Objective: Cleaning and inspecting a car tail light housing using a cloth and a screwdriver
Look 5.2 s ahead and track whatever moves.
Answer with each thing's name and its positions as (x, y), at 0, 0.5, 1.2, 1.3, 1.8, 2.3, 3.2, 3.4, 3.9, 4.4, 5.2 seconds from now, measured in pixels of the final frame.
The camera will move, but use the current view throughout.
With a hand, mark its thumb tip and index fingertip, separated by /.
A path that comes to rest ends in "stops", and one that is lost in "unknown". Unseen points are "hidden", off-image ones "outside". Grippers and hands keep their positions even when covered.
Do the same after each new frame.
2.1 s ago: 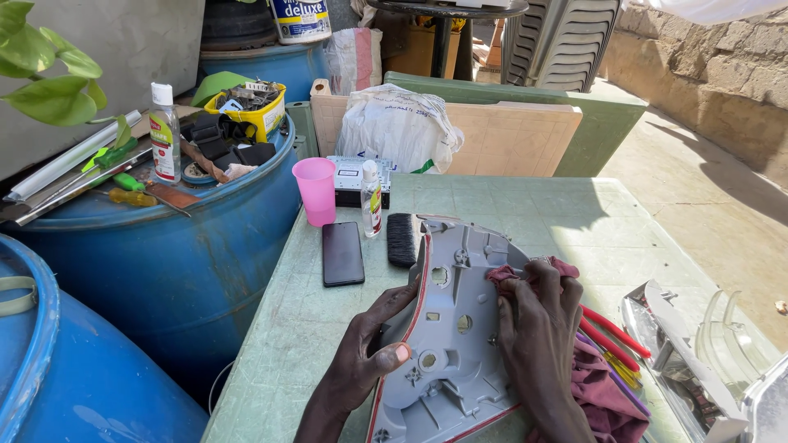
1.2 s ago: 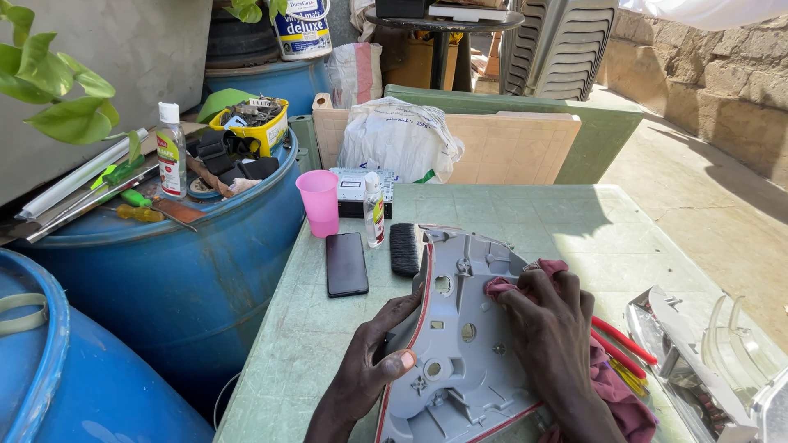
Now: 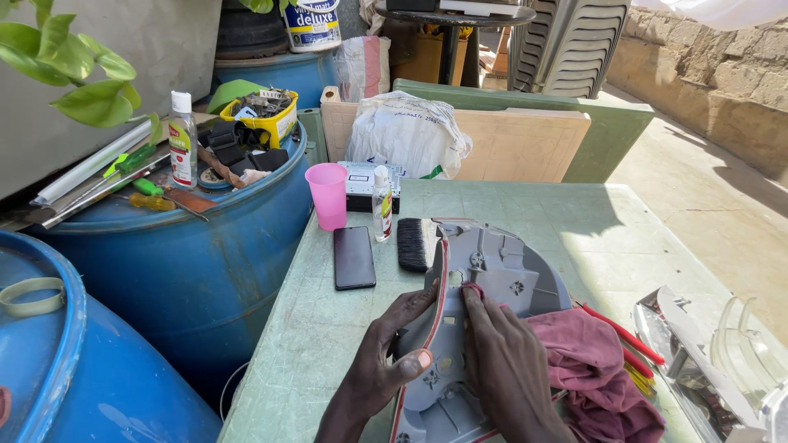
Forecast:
grey tail light housing with red trim: (474, 326) (484, 323) (490, 316) (483, 316) (489, 322) (489, 325) (470, 334) (471, 332) (492, 323) (482, 330) (483, 339)
maroon cloth: (589, 373) (602, 368) (602, 368) (602, 368) (602, 368) (602, 368) (512, 310) (525, 314) (524, 370) (511, 388) (589, 423)
right hand: (467, 333)/(467, 288) (463, 333)/(467, 290) (447, 288)/(422, 253) (445, 286)/(422, 252) (455, 274)/(453, 233) (458, 279)/(470, 241) (499, 248)/(496, 236) (524, 249)/(524, 233) (544, 338)/(522, 308) (496, 348)/(494, 365) (632, 348)/(563, 359)

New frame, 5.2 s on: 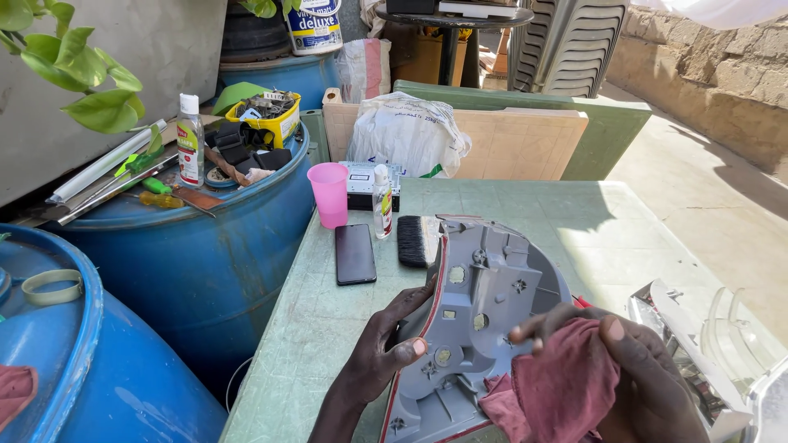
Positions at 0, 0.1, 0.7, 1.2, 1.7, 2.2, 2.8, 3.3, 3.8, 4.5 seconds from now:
grey tail light housing with red trim: (474, 322) (471, 323) (477, 317) (478, 315) (476, 316) (479, 318) (476, 322) (477, 320) (487, 320) (490, 320)
maroon cloth: (560, 384) (557, 391) (567, 373) (573, 371) (568, 368) (573, 375) (573, 379) (564, 369) (555, 371) (556, 381)
left hand: (425, 341)/(441, 280) (425, 342)/(441, 281) (423, 351)/(443, 285) (425, 345)/(444, 284) (424, 349)/(445, 287) (426, 352)/(450, 288) (417, 344)/(436, 289) (418, 345)/(438, 290) (420, 351)/(443, 298) (424, 349)/(446, 291)
right hand: (609, 325)/(547, 338) (579, 322)/(555, 343) (456, 262)/(451, 246) (464, 269)/(448, 239) (452, 270)/(431, 253) (465, 266)/(467, 239) (456, 262)/(439, 250) (456, 253)/(441, 241) (449, 241)/(448, 238) (458, 261)/(448, 256)

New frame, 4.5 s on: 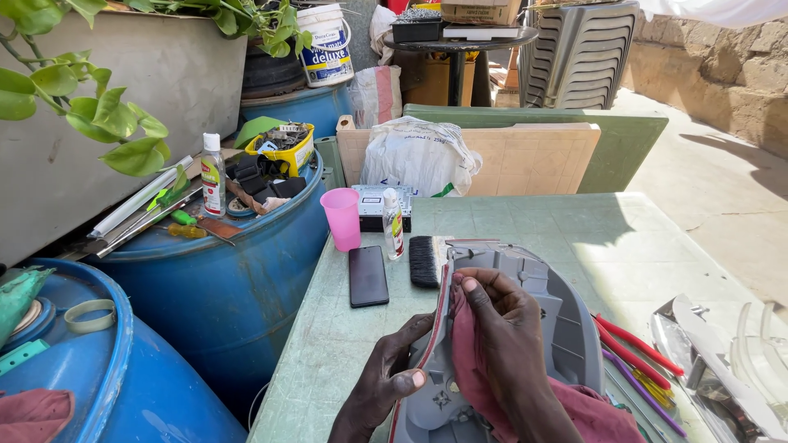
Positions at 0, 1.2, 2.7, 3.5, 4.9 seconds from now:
grey tail light housing with red trim: (495, 341) (507, 343) (453, 402) (445, 417) (438, 390)
maroon cloth: (566, 404) (560, 405) outside outside outside
left hand: (428, 371)/(452, 312) (424, 380)/(455, 325) (492, 323)/(499, 329) (482, 344)/(515, 314) outside
right hand: (464, 282)/(455, 277) (451, 281)/(441, 287) outside outside outside

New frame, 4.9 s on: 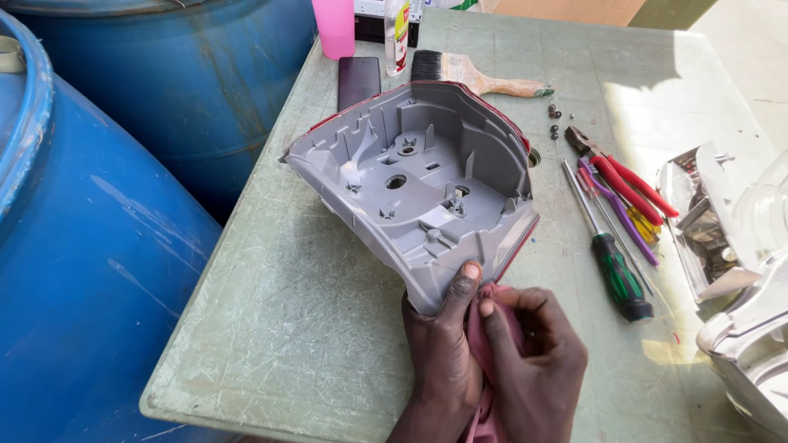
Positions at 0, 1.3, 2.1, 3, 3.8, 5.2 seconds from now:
grey tail light housing with red trim: (419, 191) (456, 130) (510, 49) (504, 62) (522, 64) (531, 72)
maroon cloth: (486, 357) (509, 333) (523, 233) (514, 228) (538, 197) (500, 258)
left hand: (473, 271)/(450, 245) (499, 208)/(486, 181) (533, 138)/(524, 128) (530, 125)/(515, 117) (539, 131)/(524, 128) (515, 115)/(534, 114)
right hand: (485, 296)/(490, 295) (519, 211)/(512, 214) (550, 151)/(542, 156) (548, 142)/(548, 141) (565, 138)/(569, 130) (545, 149)/(539, 152)

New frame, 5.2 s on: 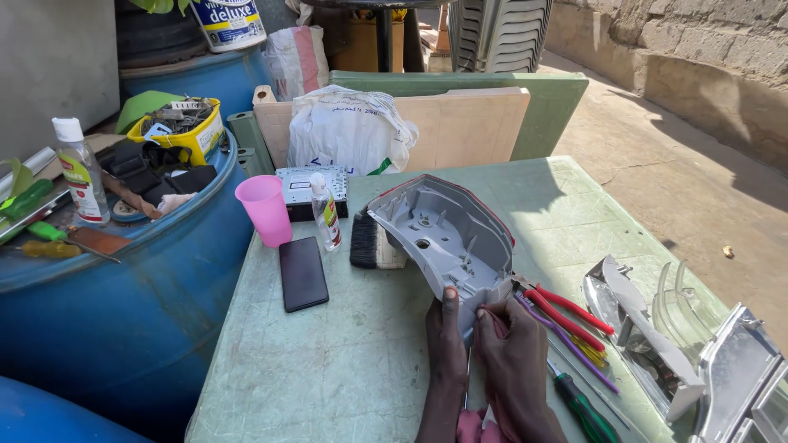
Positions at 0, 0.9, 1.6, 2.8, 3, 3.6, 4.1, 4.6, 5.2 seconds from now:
grey tail light housing with red trim: (449, 246) (449, 245) (449, 243) (430, 255) (439, 251) (435, 255) (443, 253) (445, 255) (446, 260)
maroon cloth: (477, 427) (474, 413) (497, 353) (443, 323) (453, 345) (455, 337) (457, 333) (468, 341) (466, 340)
left hand: (447, 288)/(463, 274) (425, 295)/(457, 277) (440, 289)/(460, 276) (381, 280)/(393, 258) (381, 275)/(385, 254) (378, 275)/(373, 246) (383, 274)/(386, 248) (385, 273)/(391, 246) (378, 275)/(397, 258)
right hand: (482, 312)/(478, 316) (464, 315)/(459, 314) (483, 293)/(477, 297) (388, 241)/(393, 246) (350, 241)/(351, 246) (355, 252)/(345, 253) (368, 245)/(358, 255) (388, 236)/(380, 240) (389, 272)/(387, 282)

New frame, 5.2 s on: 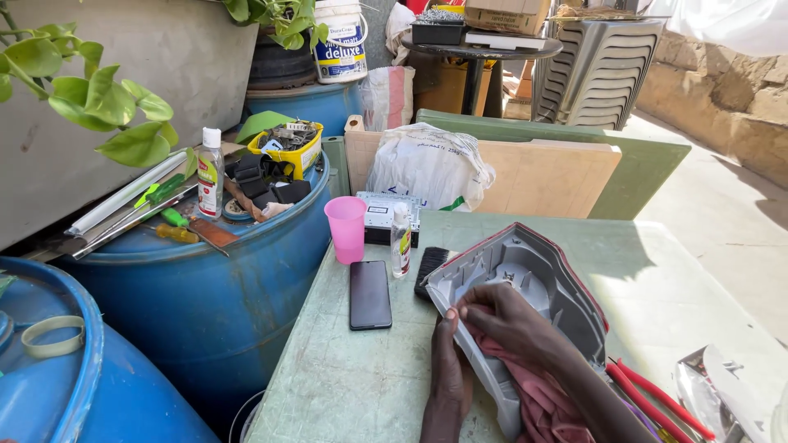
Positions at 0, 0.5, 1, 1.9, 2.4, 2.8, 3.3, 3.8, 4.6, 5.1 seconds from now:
grey tail light housing with red trim: (523, 310) (522, 316) (513, 314) (521, 327) (517, 322) (521, 322) (521, 323) (523, 332) (520, 325) (498, 357)
maroon cloth: (538, 400) (547, 406) (553, 391) (560, 442) (556, 435) (584, 417) (586, 420) outside outside outside
left hand: (450, 311)/(470, 298) (452, 316)/(471, 299) (456, 315)/(472, 300) (457, 317)/(475, 302) (455, 316)/(474, 304) (459, 314)/(476, 298) (459, 314)/(475, 300) (469, 309)/(463, 290) (459, 303)/(466, 287) (511, 297)/(494, 260)
right hand: (463, 311)/(460, 320) (467, 307)/(465, 310) (496, 279)/(494, 281) (505, 350)/(496, 353) (502, 356)/(499, 361) (502, 339)/(501, 345) (497, 347)/(499, 356) (507, 334)/(507, 333) (524, 344)/(517, 336) (591, 342)/(592, 319)

